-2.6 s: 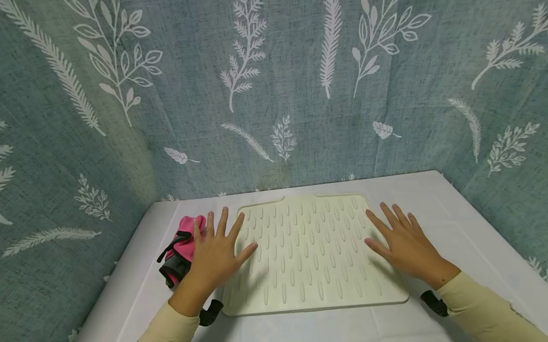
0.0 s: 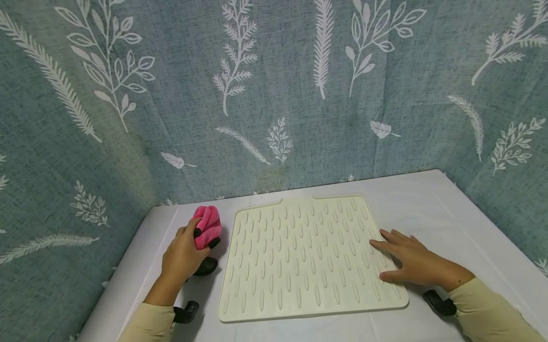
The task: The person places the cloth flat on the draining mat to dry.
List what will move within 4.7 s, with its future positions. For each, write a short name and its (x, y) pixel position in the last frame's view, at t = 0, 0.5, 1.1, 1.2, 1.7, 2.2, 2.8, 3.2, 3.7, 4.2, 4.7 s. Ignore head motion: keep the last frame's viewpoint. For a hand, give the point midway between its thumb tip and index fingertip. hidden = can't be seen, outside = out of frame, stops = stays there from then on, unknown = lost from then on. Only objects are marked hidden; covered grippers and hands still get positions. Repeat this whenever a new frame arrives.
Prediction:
pink cloth with black trim: (205, 237) (223, 232) (256, 224) (263, 225) (293, 233) (300, 241) (302, 245) (302, 245) (295, 248) stops
left hand: (198, 231) (218, 226) (249, 222) (255, 222) (284, 229) (294, 236) (296, 240) (296, 241) (280, 242) (266, 256) (266, 261)

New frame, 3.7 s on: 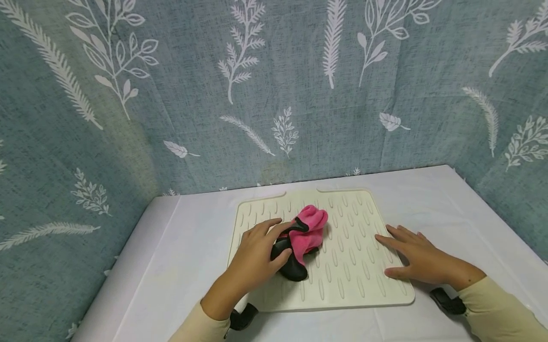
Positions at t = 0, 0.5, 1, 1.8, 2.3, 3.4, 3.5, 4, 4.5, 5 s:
pink cloth with black trim: (301, 242) (301, 242) (301, 242) (298, 242) (297, 243) (297, 244) (296, 246) (296, 252) (296, 254) (284, 240)
left hand: (285, 236) (271, 250) (271, 254) (270, 259) (275, 260) (277, 249) (277, 251) (274, 252) (276, 251) (254, 237)
right hand: (371, 252) (371, 254) (323, 244) (294, 271) (297, 270) (285, 264) (282, 267) (279, 276) (279, 279) (300, 252)

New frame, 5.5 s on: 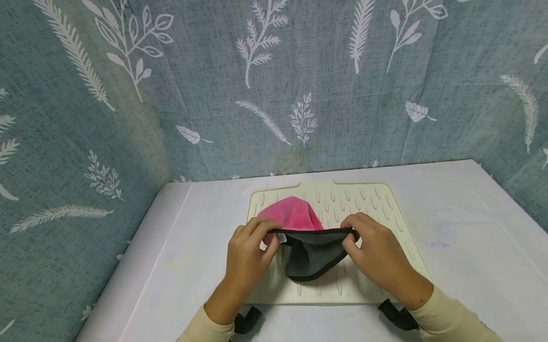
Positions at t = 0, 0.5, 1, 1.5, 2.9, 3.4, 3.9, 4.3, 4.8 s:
pink cloth with black trim: (306, 236) (312, 237) (312, 235) (307, 239) (299, 244) (296, 242) (295, 241) (300, 241) (304, 235)
left hand: (269, 228) (268, 231) (263, 229) (263, 246) (301, 271) (307, 280) (291, 271) (273, 255) (258, 242)
right hand: (341, 233) (351, 225) (348, 214) (339, 226) (336, 260) (328, 264) (325, 260) (334, 247) (349, 236)

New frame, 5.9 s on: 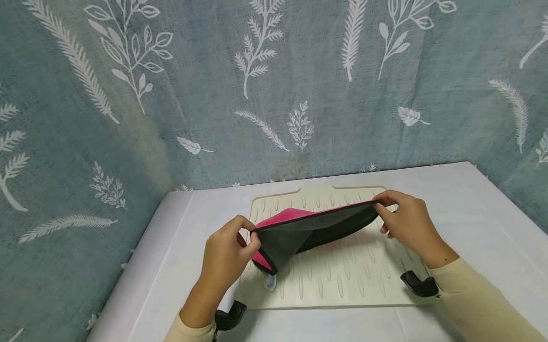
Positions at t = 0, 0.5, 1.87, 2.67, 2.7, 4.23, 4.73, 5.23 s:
pink cloth with black trim: (306, 231) (302, 219) (317, 240) (323, 255) (323, 255) (323, 256) (324, 250) (319, 255)
left hand: (245, 232) (241, 207) (249, 254) (272, 279) (272, 280) (279, 286) stops
right hand: (365, 203) (364, 187) (376, 238) (372, 280) (371, 280) (332, 226) (333, 207) (326, 243)

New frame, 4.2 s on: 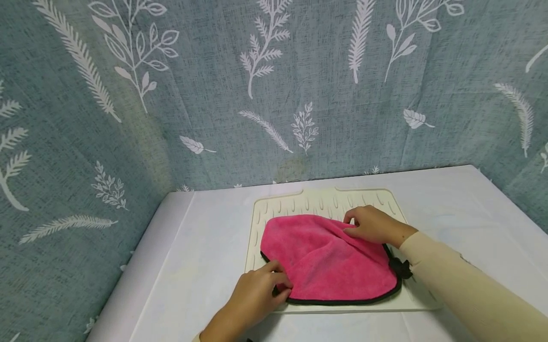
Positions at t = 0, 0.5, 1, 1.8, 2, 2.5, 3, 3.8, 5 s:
pink cloth with black trim: (329, 259) (329, 253) (324, 258) (326, 259) (326, 259) (327, 259) (331, 252) stops
right hand: (337, 229) (339, 210) (331, 246) (344, 216) (342, 222) (344, 221) (351, 202) (357, 189) (350, 253)

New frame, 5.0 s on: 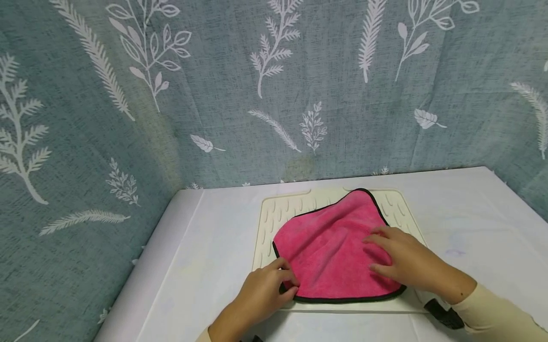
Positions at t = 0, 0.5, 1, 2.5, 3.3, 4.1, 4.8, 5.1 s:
pink cloth with black trim: (339, 250) (339, 250) (339, 250) (336, 250) (336, 249) (328, 245) stops
right hand: (358, 253) (359, 277) stops

